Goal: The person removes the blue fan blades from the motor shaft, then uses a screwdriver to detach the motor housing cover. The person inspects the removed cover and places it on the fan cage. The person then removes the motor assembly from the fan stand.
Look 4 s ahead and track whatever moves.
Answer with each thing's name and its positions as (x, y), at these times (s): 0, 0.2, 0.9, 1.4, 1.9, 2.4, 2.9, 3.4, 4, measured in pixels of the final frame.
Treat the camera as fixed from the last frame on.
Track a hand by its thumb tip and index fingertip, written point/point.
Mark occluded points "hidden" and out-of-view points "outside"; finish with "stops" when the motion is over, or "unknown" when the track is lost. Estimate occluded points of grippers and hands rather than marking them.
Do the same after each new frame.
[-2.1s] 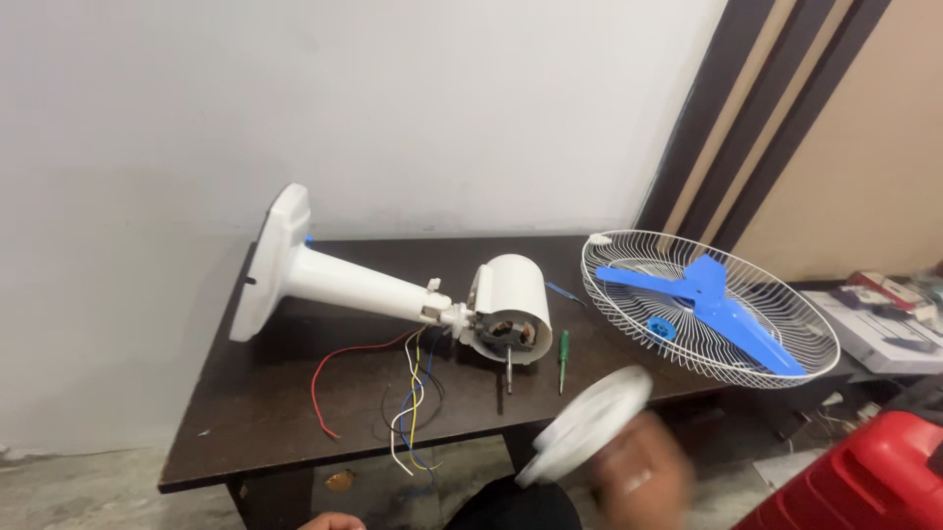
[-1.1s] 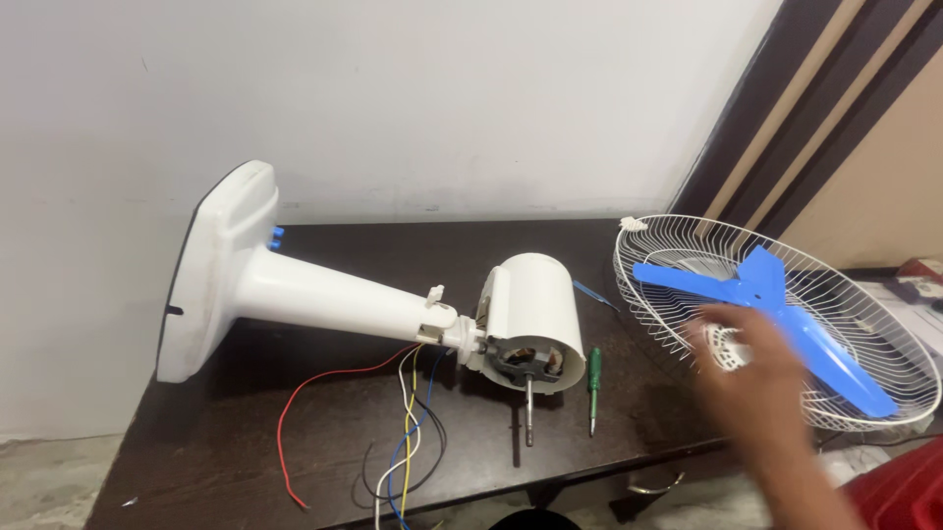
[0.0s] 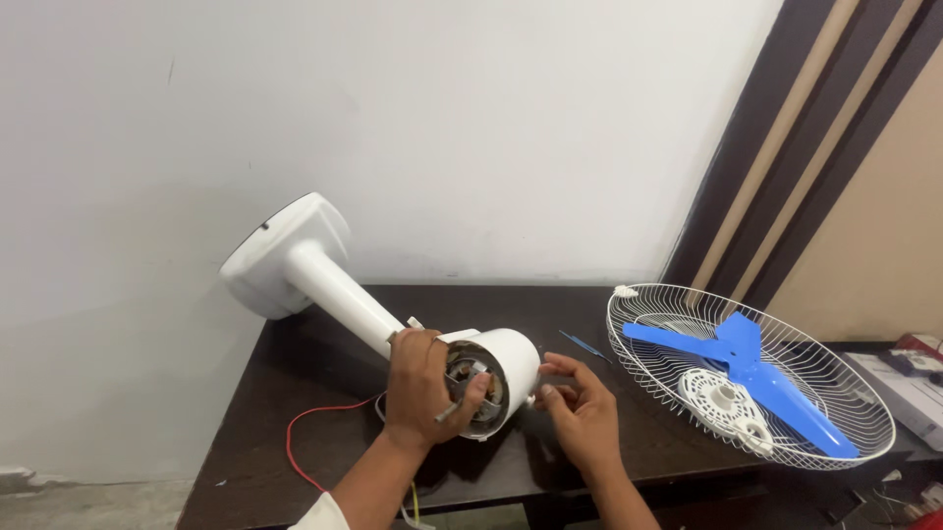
white cylindrical motor housing cover: (504, 371) (495, 381) (376, 448) (329, 480) (665, 419) (699, 340) (663, 332) stops
white fan stand with motor: (358, 309) (342, 302) (296, 327) (286, 341) (296, 351) (306, 339) (305, 340) (309, 340) (270, 356)
left hand: (487, 378)/(452, 357) (448, 379)/(434, 360) (219, 428)/(286, 383) (231, 440)/(275, 403) (203, 472)/(108, 464) (125, 454)/(253, 405) (114, 450)/(250, 394) (159, 450)/(275, 433) outside/(321, 522)
right hand: (547, 386)/(549, 357) (534, 408)/(544, 376) outside/(492, 356) outside/(433, 386) (706, 507)/(775, 427) (683, 350)/(779, 311) (668, 335)/(716, 293) outside/(498, 416) outside/(393, 492)

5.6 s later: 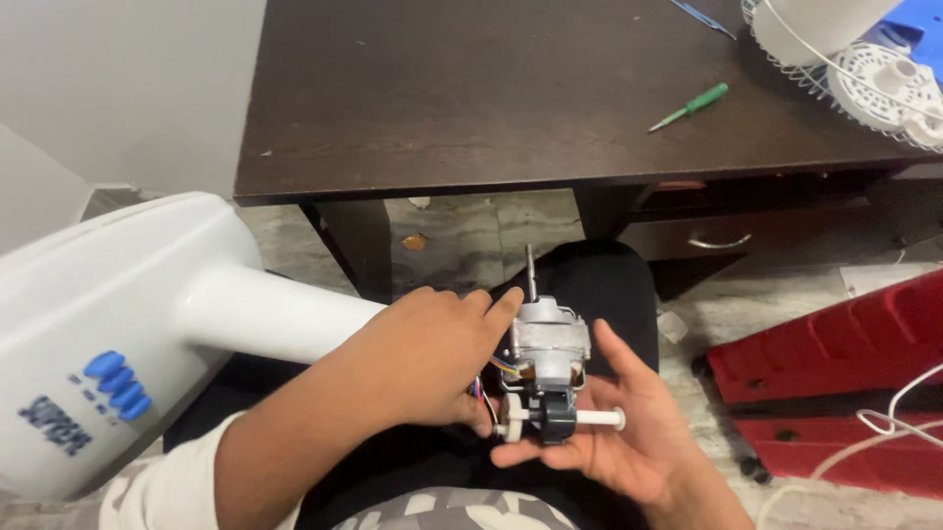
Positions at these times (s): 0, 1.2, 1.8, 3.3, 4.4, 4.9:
white fan stand with motor: (302, 322) (202, 368) (211, 362) (210, 354) (176, 369) (384, 233)
green screwdriver: (691, 107) (691, 107) (708, 93) (499, 338) hidden hidden
left hand: (480, 444)/(513, 288) (390, 390)/(431, 325) (389, 380)/(428, 316) (383, 382)/(421, 324) (277, 317)/(363, 145) (460, 142)/(463, 125)

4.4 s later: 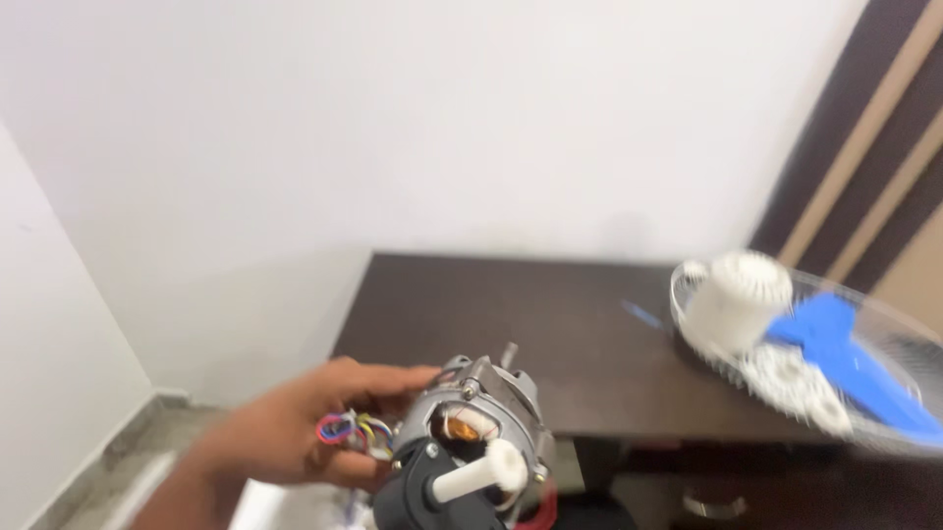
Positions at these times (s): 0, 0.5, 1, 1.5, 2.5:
white fan stand with motor: (332, 505) (438, 428) (447, 447) (436, 522) (479, 525)
green screwdriver: hidden hidden (599, 471) (535, 445) (542, 468)
left hand: (393, 478)/(447, 381) (494, 375)/(495, 362) (481, 365)/(470, 353) (469, 395)/(403, 299) (539, 393)/(516, 299)

